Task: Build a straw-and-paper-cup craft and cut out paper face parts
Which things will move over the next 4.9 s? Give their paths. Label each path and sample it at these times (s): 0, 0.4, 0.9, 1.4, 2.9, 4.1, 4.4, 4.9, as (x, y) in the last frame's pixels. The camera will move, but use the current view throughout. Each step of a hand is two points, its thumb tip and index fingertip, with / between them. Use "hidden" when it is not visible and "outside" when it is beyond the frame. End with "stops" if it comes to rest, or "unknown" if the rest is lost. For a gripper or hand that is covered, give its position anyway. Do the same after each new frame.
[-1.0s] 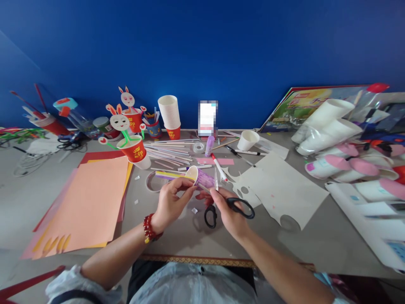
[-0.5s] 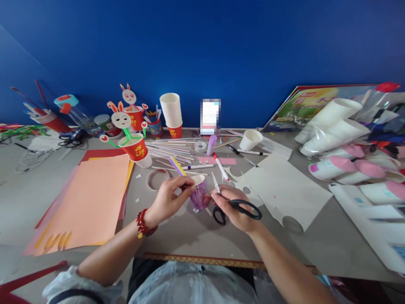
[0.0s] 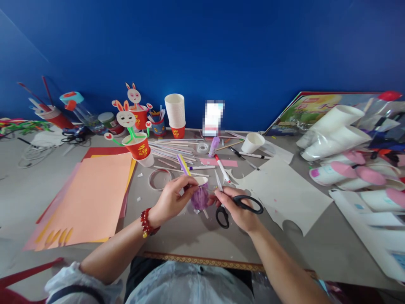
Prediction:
purple paper cup with straws: (199, 194) (193, 207) (191, 202) (198, 190) (199, 194) (189, 197) (187, 196) (182, 192)
black-handled scissors: (228, 201) (235, 204) (248, 195) (225, 196) (223, 208) stops
left hand: (196, 187)/(198, 187) (197, 191)/(199, 194) (192, 188)/(195, 188) (191, 195)/(192, 197) (190, 209)/(199, 173) (171, 206)/(196, 181) (172, 205)/(193, 177) (170, 203)/(191, 174)
right hand: (215, 191)/(211, 204) (216, 198)/(219, 212) (234, 185)/(225, 197) (229, 195)/(221, 188) (211, 169)/(206, 169) (202, 177)/(200, 177) (196, 181)/(196, 181) (194, 192)/(195, 194)

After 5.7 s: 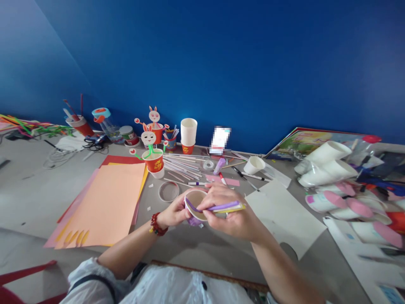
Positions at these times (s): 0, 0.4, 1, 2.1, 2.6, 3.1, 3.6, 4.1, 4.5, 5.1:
purple paper cup with straws: (196, 208) (197, 207) (201, 215) (202, 218) (202, 213) (202, 214) (201, 213) (201, 212) (200, 212) (196, 208)
left hand: (189, 215)/(205, 192) (190, 214)/(208, 196) (191, 221)/(209, 204) (192, 235)/(208, 207) (197, 228)/(210, 202) (196, 227)/(206, 206) (195, 227)/(207, 201) (194, 225)/(207, 204) (193, 221)/(207, 200) (189, 200)/(202, 195)
right hand: (205, 209)/(199, 214) (202, 210)/(198, 203) (211, 202)/(201, 200) (209, 208)/(198, 205) (214, 209)/(216, 215) (206, 211)/(197, 210) (206, 209)/(204, 215) (205, 212)/(209, 214) (208, 212)/(213, 215) (203, 208)/(207, 203)

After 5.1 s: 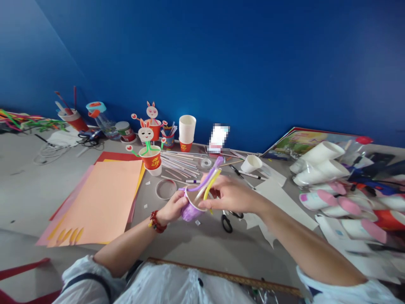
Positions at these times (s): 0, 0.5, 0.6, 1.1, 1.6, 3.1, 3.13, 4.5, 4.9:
purple paper cup with straws: (194, 206) (198, 206) (197, 205) (191, 202) (189, 202) (187, 200) (187, 200) (186, 199) (191, 210)
left hand: (187, 198)/(200, 193) (188, 207)/(201, 189) (189, 206)/(201, 189) (182, 194)/(199, 195) (185, 202)/(197, 184) (189, 205)/(197, 192) (189, 205)/(197, 192) (183, 201)/(197, 194) (186, 210)/(202, 208)
right hand: (201, 206)/(205, 201) (201, 194)/(197, 189) (201, 193)/(197, 186) (207, 186)/(206, 183) (206, 202)/(207, 209) (209, 197)/(214, 214) (209, 197)/(214, 214) (210, 198)/(207, 202) (199, 201)/(198, 201)

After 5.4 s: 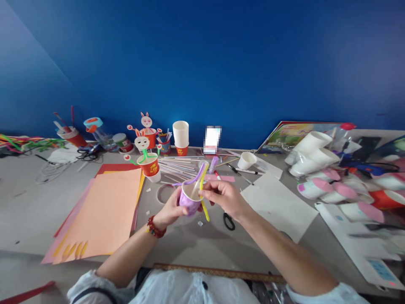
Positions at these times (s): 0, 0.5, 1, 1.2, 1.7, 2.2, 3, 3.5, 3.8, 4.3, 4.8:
purple paper cup with straws: (191, 198) (197, 192) (199, 202) (203, 205) (205, 212) (207, 216) (207, 216) (202, 207) (200, 201) (200, 204) (204, 205)
left hand: (188, 212)/(198, 190) (190, 188)/(191, 194) (201, 200)/(205, 200) (204, 204)/(207, 204) (204, 209)/(207, 211) (206, 214)/(210, 216) (201, 206)/(200, 209) (197, 196)/(197, 198) (194, 191)/(194, 193) (194, 193)/(194, 196) (196, 200)/(197, 201)
right hand: (198, 193)/(201, 198) (205, 184)/(210, 192) (205, 192)/(209, 198) (208, 195)/(211, 201) (209, 199)/(213, 204) (209, 198)/(212, 204) (212, 191)/(213, 196) (222, 187)/(223, 193) (233, 215)/(234, 211) (240, 218)/(240, 215) (241, 222)/(239, 218)

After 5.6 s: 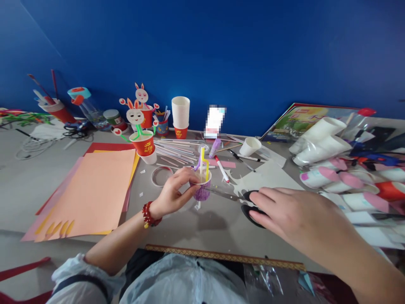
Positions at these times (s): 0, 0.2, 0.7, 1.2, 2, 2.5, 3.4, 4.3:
purple paper cup with straws: (202, 187) (201, 186) (203, 192) (202, 189) (201, 185) (198, 179) (199, 184) (199, 188)
black-handled scissors: (239, 200) (239, 199) (238, 201) (237, 206) (234, 208) (232, 210) (230, 205) (233, 204)
left hand: (199, 188)/(200, 188) (198, 186)/(199, 186) (197, 183)/(197, 186) (196, 183)/(196, 185) (197, 183)/(195, 181) (196, 181)/(195, 181) (193, 176)/(192, 177) (193, 179)/(195, 180)
right hand: (255, 201)/(260, 213) (247, 205)/(258, 209) (248, 204)/(250, 208) (244, 210)/(248, 214) (239, 216)/(248, 220) (233, 211)/(247, 221) (237, 216)/(243, 215) (244, 209)/(245, 208)

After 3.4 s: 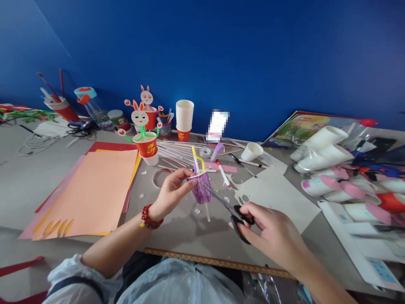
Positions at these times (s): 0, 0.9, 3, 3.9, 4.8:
purple paper cup with straws: (201, 187) (201, 192) (185, 232) (177, 232) (175, 233)
left hand: (196, 180)/(194, 180) (196, 183)/(197, 184) (201, 216)/(202, 219) (196, 219)/(197, 224) (195, 217)/(196, 223)
right hand: (239, 222)/(244, 222) (246, 216)/(247, 215) (253, 209)/(255, 217) (242, 213)/(247, 215) (237, 210)/(243, 215)

